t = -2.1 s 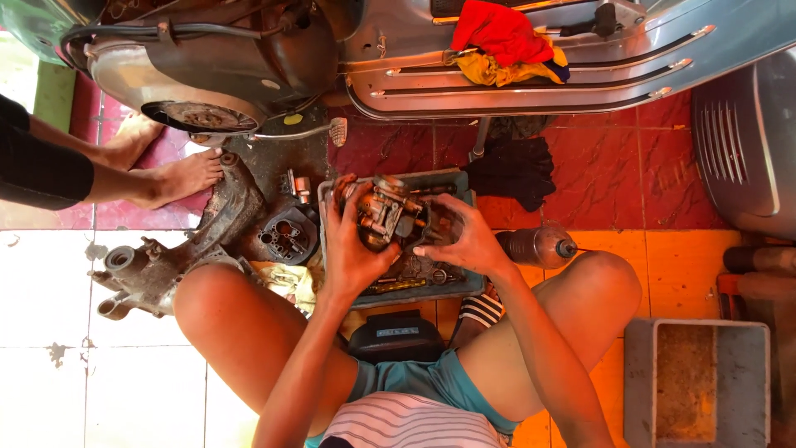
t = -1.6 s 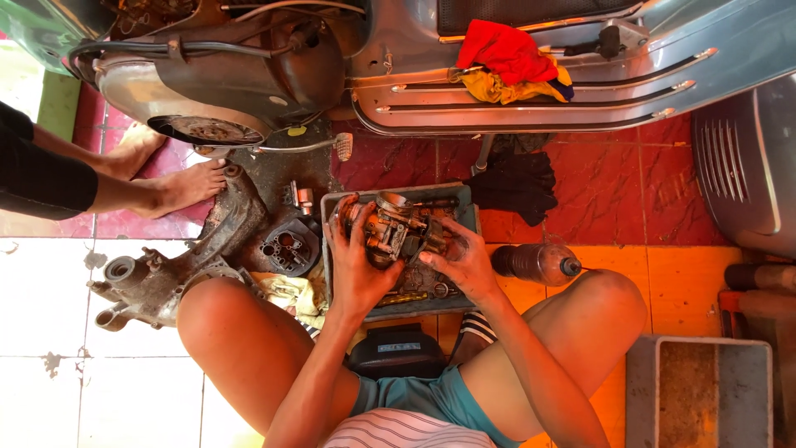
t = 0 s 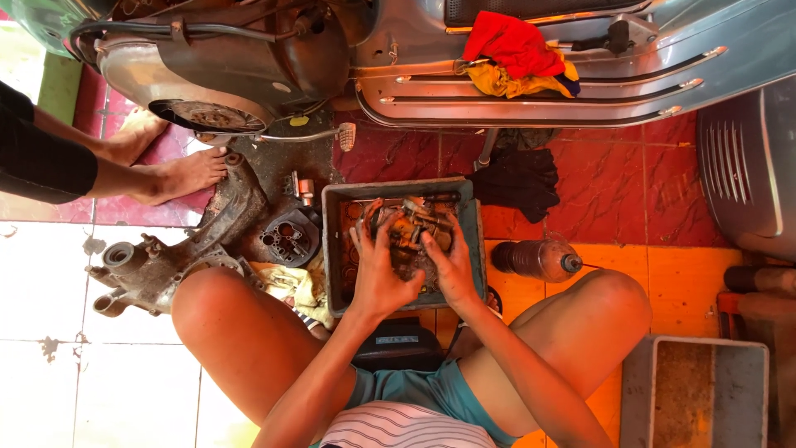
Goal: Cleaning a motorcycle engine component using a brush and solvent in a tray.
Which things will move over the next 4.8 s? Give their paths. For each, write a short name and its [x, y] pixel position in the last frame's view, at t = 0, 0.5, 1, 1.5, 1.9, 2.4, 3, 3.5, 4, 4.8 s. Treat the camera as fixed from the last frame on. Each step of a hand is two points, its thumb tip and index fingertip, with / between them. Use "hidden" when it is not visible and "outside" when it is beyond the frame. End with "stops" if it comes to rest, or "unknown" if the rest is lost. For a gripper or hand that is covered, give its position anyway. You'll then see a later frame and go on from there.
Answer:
metal carburetor: [412, 228] [412, 221] [400, 223] [397, 218] [388, 214] [394, 216] [395, 218] [388, 228] [377, 237] [353, 233]
left hand: [426, 267]/[401, 207] [443, 255]/[382, 190] [433, 250]/[362, 186] [429, 244]/[351, 181] [418, 246]/[360, 180] [415, 253]/[367, 181] [415, 252]/[378, 194] [415, 249]/[381, 225] [391, 249]/[373, 236] [360, 244]/[341, 230]
right hand: [416, 232]/[445, 208] [429, 241]/[448, 204] [446, 231]/[439, 204] [444, 234]/[432, 206] [415, 235]/[418, 207] [422, 239]/[415, 197] [425, 232]/[416, 204] [413, 233]/[411, 219] [394, 244]/[392, 232] [380, 261]/[385, 247]

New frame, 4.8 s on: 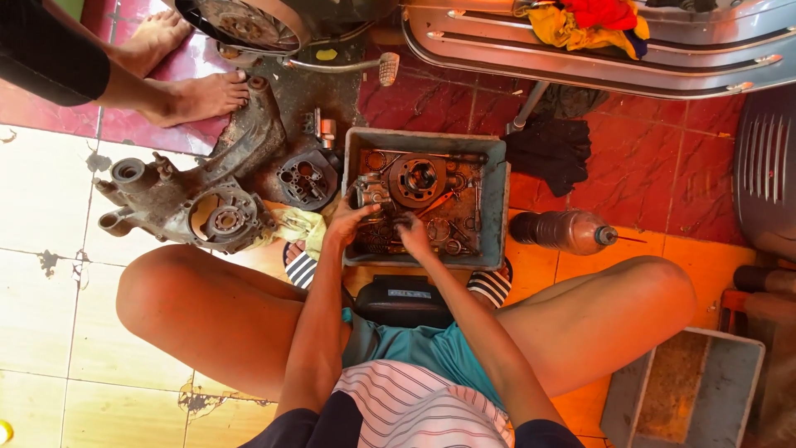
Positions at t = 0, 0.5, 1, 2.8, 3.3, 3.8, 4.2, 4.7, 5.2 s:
metal carburetor: [372, 194] [369, 192] [366, 192] [365, 191] [412, 177] [427, 201] stops
left hand: [379, 206]/[359, 189] [379, 199]/[356, 184] [371, 198]/[353, 185] [372, 195]/[356, 186] [427, 203]/[400, 158] [437, 234]/[415, 183] [438, 235]/[418, 190] [433, 235]/[417, 196] [431, 231]/[415, 191]
right hand: [395, 226]/[402, 213] [370, 212]/[374, 219] [367, 215]/[369, 215] [396, 239]/[392, 230] [456, 185]/[462, 170] [460, 193]/[467, 183] [463, 197]/[459, 184] [467, 198]/[455, 192] [453, 184]/[454, 175]

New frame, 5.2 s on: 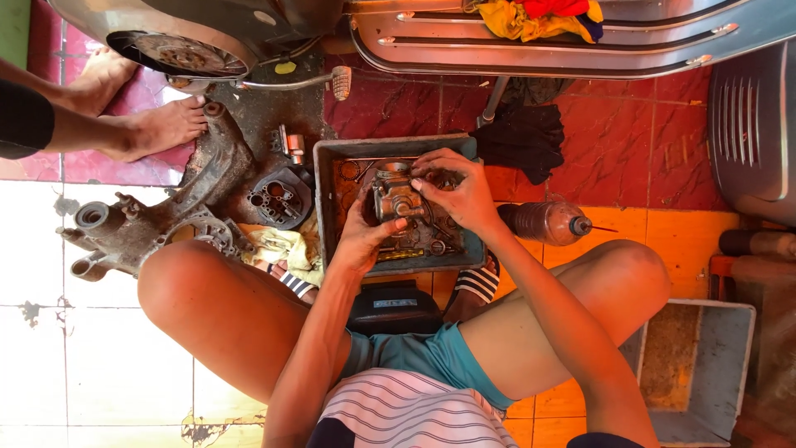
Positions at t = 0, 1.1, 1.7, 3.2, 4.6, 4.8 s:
metal carburetor: [398, 195] [397, 188] [395, 189] [353, 181] [329, 188] [334, 185]
left hand: [404, 227]/[385, 188] [402, 201]/[386, 187] [398, 199]/[384, 188] [356, 181]/[337, 180] [324, 182]/[313, 189] [332, 183]/[314, 190]
right hand: [415, 179]/[415, 170] [416, 175]/[415, 168] [414, 175]/[412, 163] [399, 251]/[402, 242] [373, 260]/[376, 252] [379, 246]/[384, 241]

